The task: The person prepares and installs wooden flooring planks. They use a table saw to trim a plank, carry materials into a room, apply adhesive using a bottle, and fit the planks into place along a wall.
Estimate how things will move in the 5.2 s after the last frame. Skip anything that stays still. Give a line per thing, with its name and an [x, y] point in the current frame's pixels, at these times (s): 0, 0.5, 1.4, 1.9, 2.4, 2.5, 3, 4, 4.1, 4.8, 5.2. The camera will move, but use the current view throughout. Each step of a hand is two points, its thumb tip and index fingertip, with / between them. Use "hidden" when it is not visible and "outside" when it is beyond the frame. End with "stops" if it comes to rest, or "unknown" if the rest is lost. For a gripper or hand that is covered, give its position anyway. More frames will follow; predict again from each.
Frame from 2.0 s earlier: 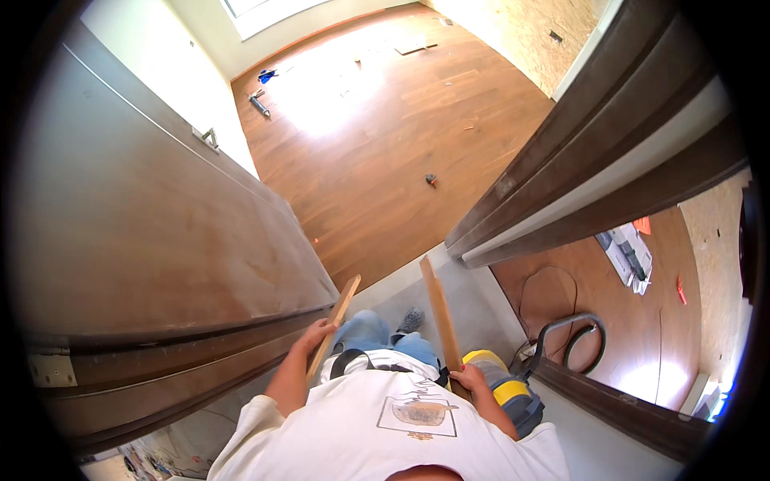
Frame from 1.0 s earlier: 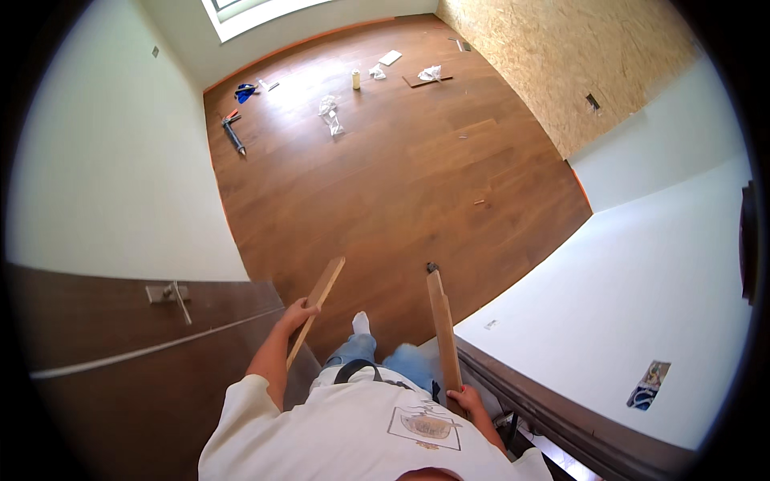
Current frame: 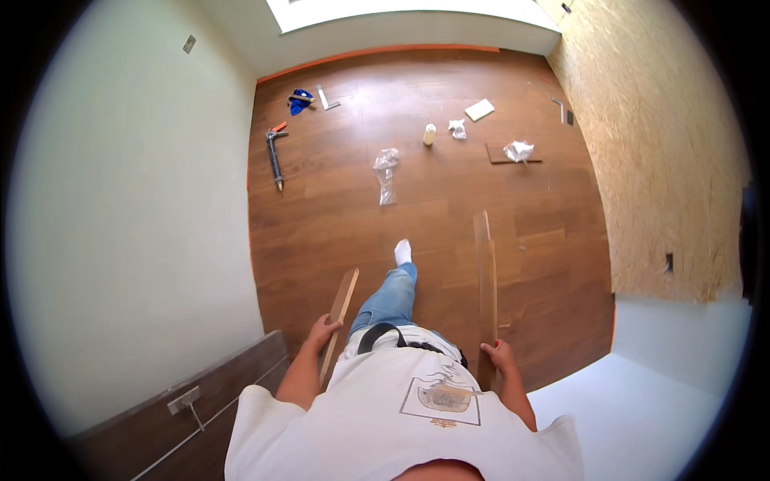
shorter wooden floor plank: [338, 322] [344, 187] [322, 86] [315, 39] [314, 43] [317, 48] [343, 86] [348, 107] [347, 107] [342, 94] [345, 85]
long notched wooden floor plank: [487, 301] [504, 213] [515, 114] [472, 78] [451, 74] [448, 76] [449, 87] [442, 87] stops
red carpenter pencil: hidden hidden hidden [480, 24] [459, 34] [455, 39] [452, 64] [444, 58] [446, 59] hidden hidden
left hand: [340, 320]/[328, 312] [347, 195]/[336, 192] [321, 93]/[316, 102] [317, 43]/[313, 53] [315, 38]/[316, 45] [317, 43]/[319, 49] [329, 81]/[326, 91] [343, 101]/[341, 112] [342, 102]/[339, 112] [336, 89]/[327, 95] [387, 61]/[383, 54]
right hand: [480, 345]/[486, 343] [507, 239]/[508, 246] [510, 70]/[507, 78] [490, 37]/[489, 43] [470, 46]/[470, 49] [466, 49]/[467, 53] [461, 67]/[460, 70] [453, 70]/[455, 74] [453, 72]/[455, 77] [491, 144]/[496, 149] [463, 148]/[466, 155]

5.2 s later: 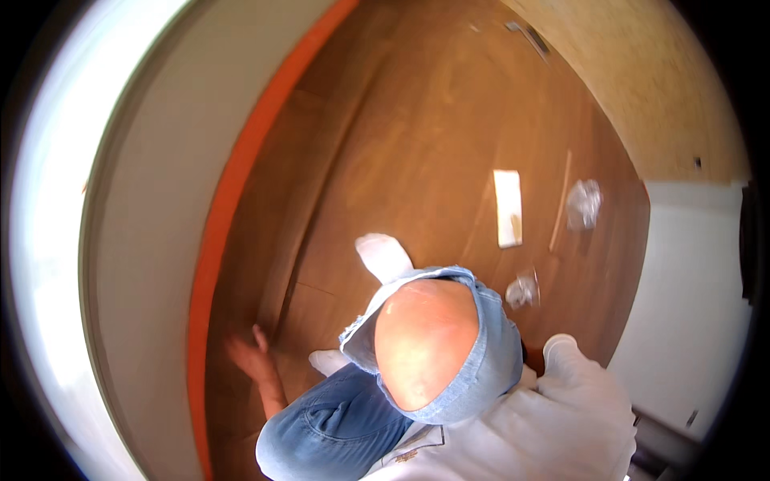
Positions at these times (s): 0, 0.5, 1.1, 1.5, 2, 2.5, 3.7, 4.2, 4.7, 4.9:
shorter wooden floor plank: [293, 426] [287, 430] [278, 435] stops
long notched wooden floor plank: [315, 174] [314, 141] [303, 179] [290, 204] [282, 207] stops
white glue squeeze bottle: hidden hidden [516, 216] [433, 142] [438, 118] [415, 121] [243, 157] [189, 317] [179, 310] [175, 319]
left hand: [257, 332]/[230, 332] [290, 264]/[260, 246] [284, 255]/[256, 240] [282, 256]/[254, 241] [296, 314]/[279, 299] [323, 361]/[320, 356] [340, 300]/[337, 303] [334, 288]/[333, 294] stops
right hand: [540, 328]/[548, 330] [507, 355]/[514, 357] [507, 231]/[516, 223] [419, 130]/[434, 117] [425, 89]/[436, 99] [396, 109]/[405, 97] [248, 159]/[187, 141] [184, 312]/[153, 322] stops

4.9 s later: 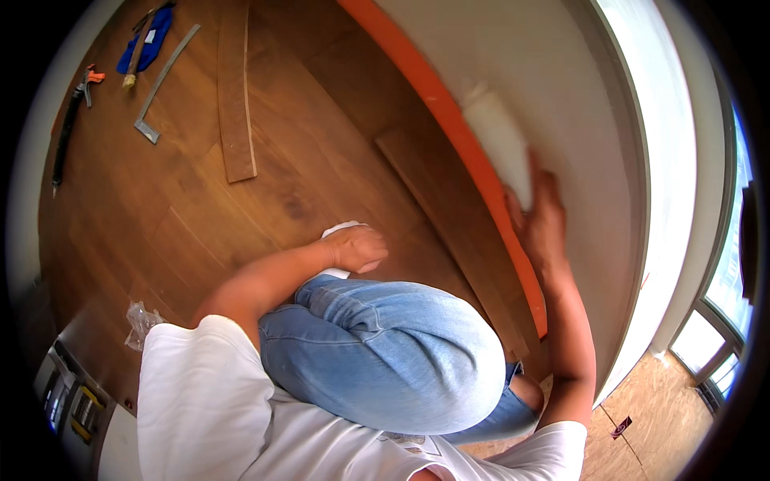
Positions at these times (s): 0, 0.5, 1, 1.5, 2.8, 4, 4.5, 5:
white glue squeeze bottle: [500, 143] [509, 212] [520, 211] [524, 243] [554, 265] [533, 256] [531, 256] [538, 275]
left hand: [377, 261]/[372, 257] [375, 259]/[371, 255] [369, 260]/[366, 257] [364, 254]/[362, 253] [352, 247]/[354, 246] [372, 267]/[371, 263] [360, 265]/[357, 261] [331, 264]/[332, 262]
right hand: [514, 199]/[539, 162] [524, 237]/[536, 206] [527, 250]/[540, 224] [522, 263]/[537, 246] [523, 250]/[545, 239] [521, 265]/[530, 259] [522, 260]/[534, 257] [511, 268]/[527, 263]

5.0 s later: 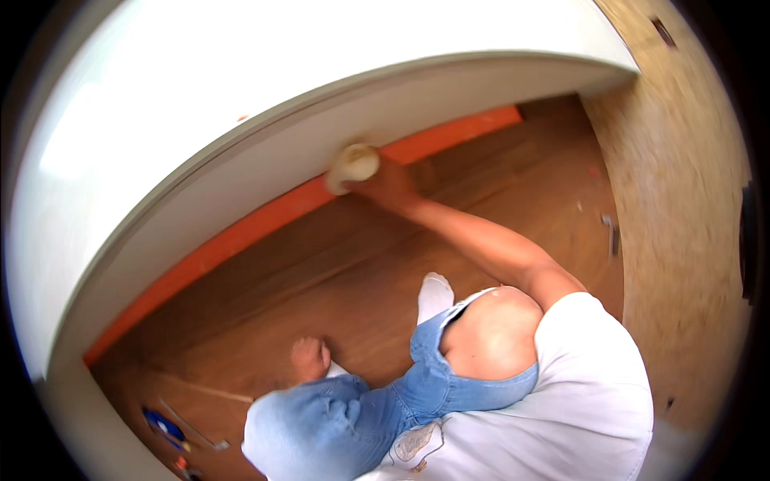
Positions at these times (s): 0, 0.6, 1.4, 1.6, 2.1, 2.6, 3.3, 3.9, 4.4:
white glue squeeze bottle: [353, 167] [391, 169] [540, 299] [530, 295] [534, 264] stops
left hand: [328, 352]/[326, 352] [318, 346]/[315, 343] [340, 322]/[351, 316] [325, 322]/[335, 316] [338, 326]/[344, 318] [336, 309]/[333, 295] [294, 372]/[283, 368] [278, 333]/[274, 320] [347, 200]/[350, 193]
right hand: [353, 190]/[363, 158] [356, 182]/[366, 153] [536, 324]/[523, 314] [518, 323]/[505, 314] [489, 260]/[492, 262] [488, 250]/[490, 242] [470, 212]/[470, 208] [466, 196]/[465, 192] [432, 141]/[426, 138]

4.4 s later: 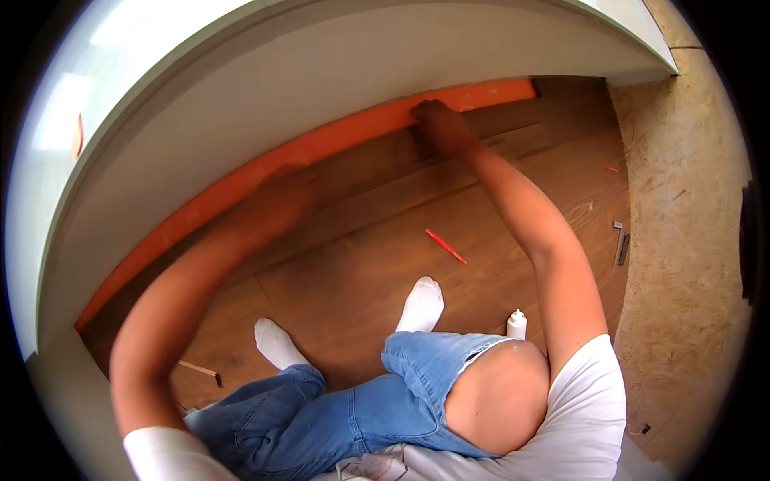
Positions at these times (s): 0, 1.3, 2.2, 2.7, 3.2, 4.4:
larger orange underlay scrap: hidden hidden hidden hidden [400, 115] [438, 200]
left hand: [303, 200]/[308, 190] [386, 125]/[385, 119] [385, 126]/[381, 122] [386, 122]/[385, 116] [397, 123]/[399, 113] [430, 199]/[430, 192]
right hand: [418, 121]/[412, 116] [396, 119]/[397, 115] [394, 122]/[400, 114] [416, 104]/[420, 102] [421, 102]/[422, 107] [421, 117]/[419, 107]

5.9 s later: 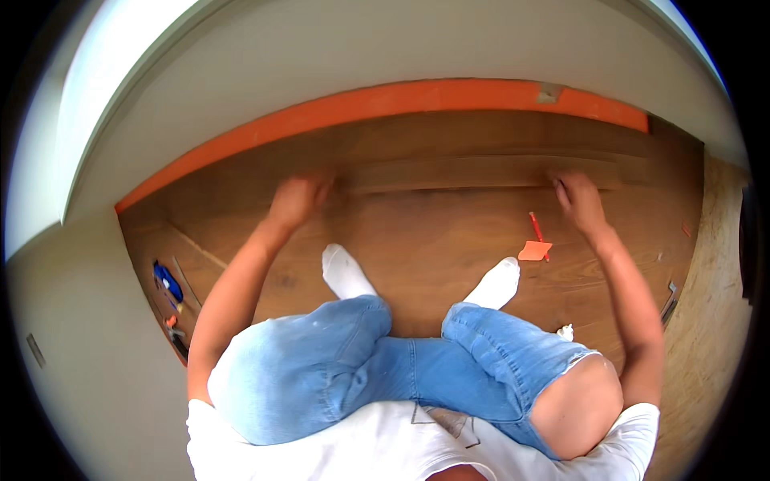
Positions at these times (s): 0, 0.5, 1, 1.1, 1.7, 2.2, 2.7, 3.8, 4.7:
small orange underlay scrap: hidden hidden hidden hidden hidden hidden [420, 106] [505, 316] [505, 316]
left hand: [328, 187]/[328, 181] [362, 124]/[368, 117] [392, 113]/[397, 106] [393, 111]/[397, 104] [395, 113]/[397, 109] [394, 113]/[396, 104] [395, 108]/[396, 99] [399, 183]/[398, 151] [377, 174]/[369, 147]
right hand: [562, 186]/[556, 175] [428, 103]/[420, 93] [410, 107]/[413, 105] [403, 108]/[410, 107] [402, 112]/[412, 109] [411, 101]/[419, 102] [422, 96]/[422, 103] [533, 263]/[536, 268] [626, 121]/[628, 123]

